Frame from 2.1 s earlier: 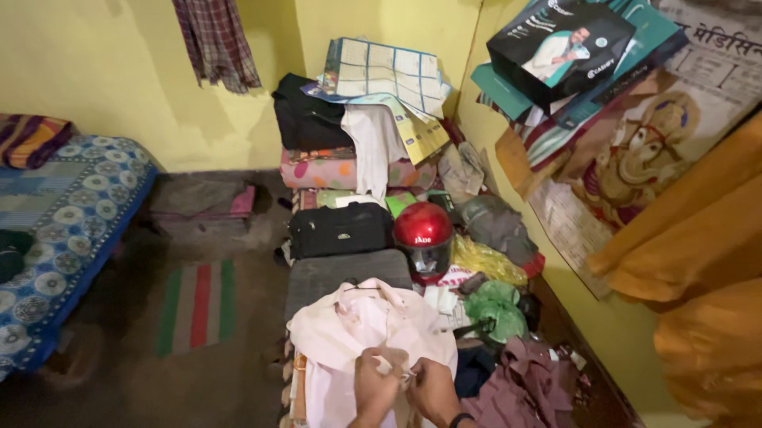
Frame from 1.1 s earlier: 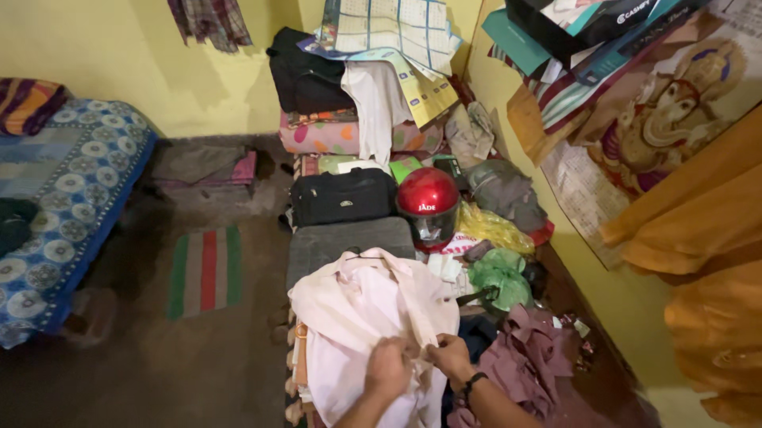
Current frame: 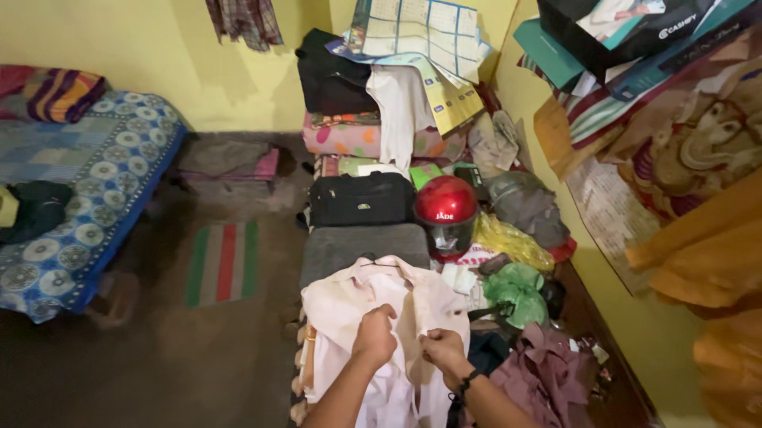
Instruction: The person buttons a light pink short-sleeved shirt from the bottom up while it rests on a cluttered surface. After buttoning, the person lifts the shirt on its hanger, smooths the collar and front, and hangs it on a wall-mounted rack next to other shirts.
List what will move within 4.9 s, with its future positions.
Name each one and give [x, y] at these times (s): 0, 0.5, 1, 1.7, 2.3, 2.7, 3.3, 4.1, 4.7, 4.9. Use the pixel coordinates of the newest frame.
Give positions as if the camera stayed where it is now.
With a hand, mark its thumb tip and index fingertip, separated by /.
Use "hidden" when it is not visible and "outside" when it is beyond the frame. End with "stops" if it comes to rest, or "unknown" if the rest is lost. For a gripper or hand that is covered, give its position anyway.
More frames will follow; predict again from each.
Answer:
left hand: [383, 333]/[391, 317] [379, 338]/[375, 316] [387, 342]/[366, 317] [389, 343]/[370, 317] [386, 344]/[370, 318] [387, 346]/[369, 321] [385, 345]/[365, 326] [384, 347]/[368, 332] [396, 345]/[405, 324] [399, 346]/[403, 342]
right hand: [420, 337]/[423, 342] [394, 339]/[400, 340] [394, 345]/[398, 345] [393, 344]/[399, 347] [396, 347]/[401, 348] [398, 347]/[403, 347] [396, 348]/[399, 349] [396, 347]/[399, 344] [399, 345]/[403, 341] [402, 346]/[405, 343]

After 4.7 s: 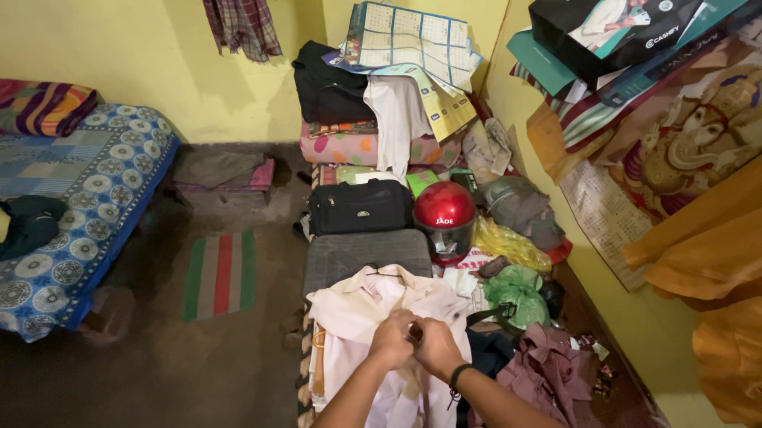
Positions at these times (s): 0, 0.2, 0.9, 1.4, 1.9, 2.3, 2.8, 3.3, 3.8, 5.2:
light pink shirt on a hanger: [389, 350] [389, 350] [387, 350] [386, 349] [385, 346] [388, 345] [389, 342] [392, 334] stops
left hand: [408, 341]/[415, 321] [411, 342]/[414, 338] [411, 348]/[409, 348] [409, 340]/[413, 337] [406, 347]/[407, 343] [397, 342]/[389, 330] [416, 335]/[415, 343] [403, 338]/[408, 332] [402, 348]/[387, 336] [391, 321]/[380, 318]
right hand: [412, 341]/[415, 337] [414, 342]/[417, 339] [416, 341]/[420, 342] [417, 337]/[424, 336] [415, 344]/[418, 350] [416, 353]/[419, 350] [416, 348]/[418, 350] [413, 340]/[416, 340] [406, 337]/[409, 334] [405, 326]/[411, 328]

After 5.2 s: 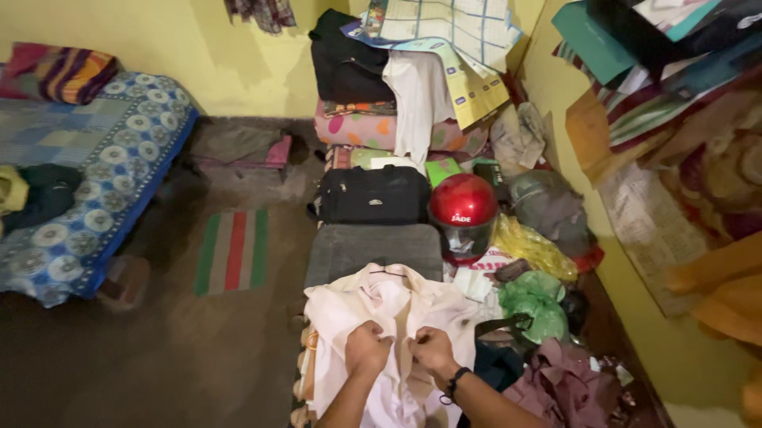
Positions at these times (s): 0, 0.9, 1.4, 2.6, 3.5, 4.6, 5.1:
light pink shirt on a hanger: [392, 350] [387, 347] [394, 359] [398, 377] [392, 368] [391, 362] [391, 360]
left hand: [391, 338]/[379, 331] [387, 348]/[383, 341] [382, 344]/[382, 334] [402, 355]/[400, 351] [401, 344]/[400, 341] [409, 352]/[421, 328] [418, 348]/[423, 341]
right hand: [408, 340]/[414, 344] [423, 354]/[432, 358] [411, 342]/[413, 340] [396, 345]/[405, 351] [399, 337]/[402, 341] [410, 346]/[414, 347] [424, 344]/[430, 346]

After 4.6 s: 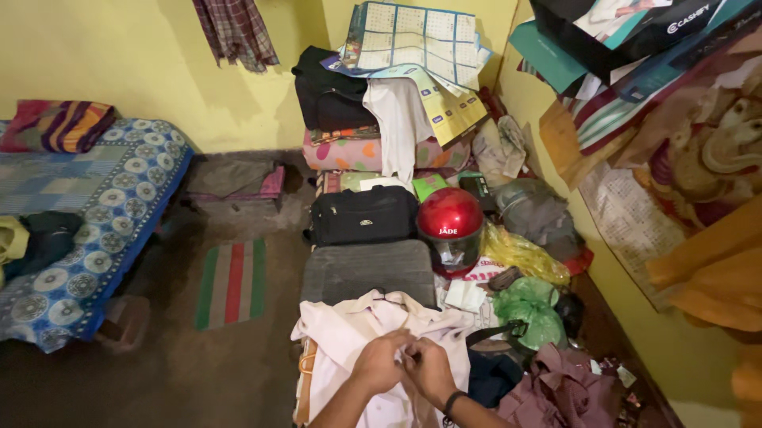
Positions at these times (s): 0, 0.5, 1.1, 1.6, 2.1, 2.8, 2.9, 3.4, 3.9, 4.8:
left hand: [401, 360]/[411, 336] [411, 356]/[415, 349] [401, 356]/[407, 353] [407, 349]/[409, 349] [405, 350]/[412, 345] [410, 349]/[402, 332] [416, 347]/[398, 331] [404, 359]/[400, 343] [404, 359]/[409, 341] [390, 348]/[381, 344]
right hand: [404, 355]/[409, 356] [418, 353]/[424, 354] [416, 356]/[421, 356] [416, 347]/[421, 349] [419, 345]/[420, 338] [419, 354]/[424, 351] [418, 356]/[423, 353] [417, 368]/[421, 368] [421, 372]/[422, 370] [420, 359]/[419, 364]

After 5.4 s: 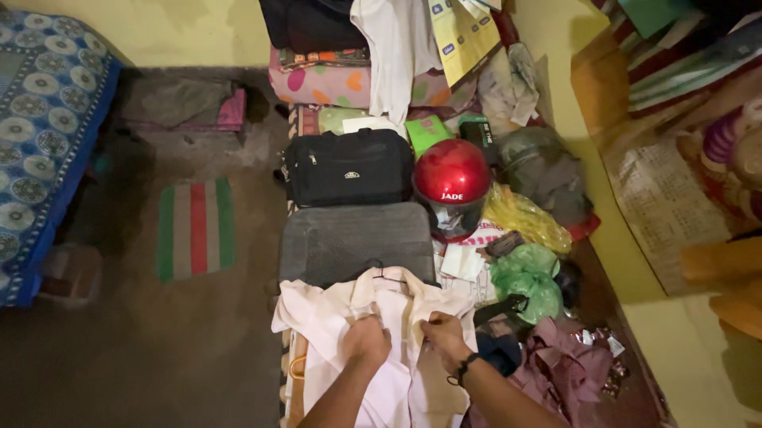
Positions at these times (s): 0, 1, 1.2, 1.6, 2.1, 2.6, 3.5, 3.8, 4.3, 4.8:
left hand: [388, 333]/[377, 332] [396, 316]/[385, 308] [395, 321]/[389, 312] [399, 331]/[396, 323] [397, 341]/[400, 333] [401, 339]/[403, 334] [405, 338]/[408, 335] stops

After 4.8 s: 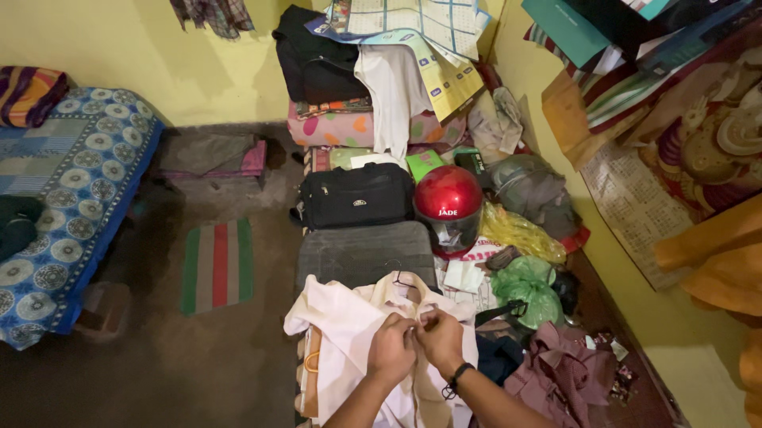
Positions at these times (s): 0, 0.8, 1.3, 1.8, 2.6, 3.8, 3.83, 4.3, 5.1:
left hand: [408, 331]/[415, 325] [414, 331]/[420, 328] [416, 333]/[420, 328] [416, 331]/[418, 328] [407, 342]/[409, 334] [387, 326]/[398, 310] [386, 325]/[397, 308] [373, 317]/[369, 305] [394, 322]/[386, 323]
right hand: [416, 325]/[422, 323] [425, 334]/[430, 335] [423, 331]/[426, 329] [427, 328]/[430, 327] [418, 344]/[420, 340] [426, 318]/[427, 322] [426, 318]/[427, 322] [418, 324]/[420, 324] [417, 326]/[420, 327]

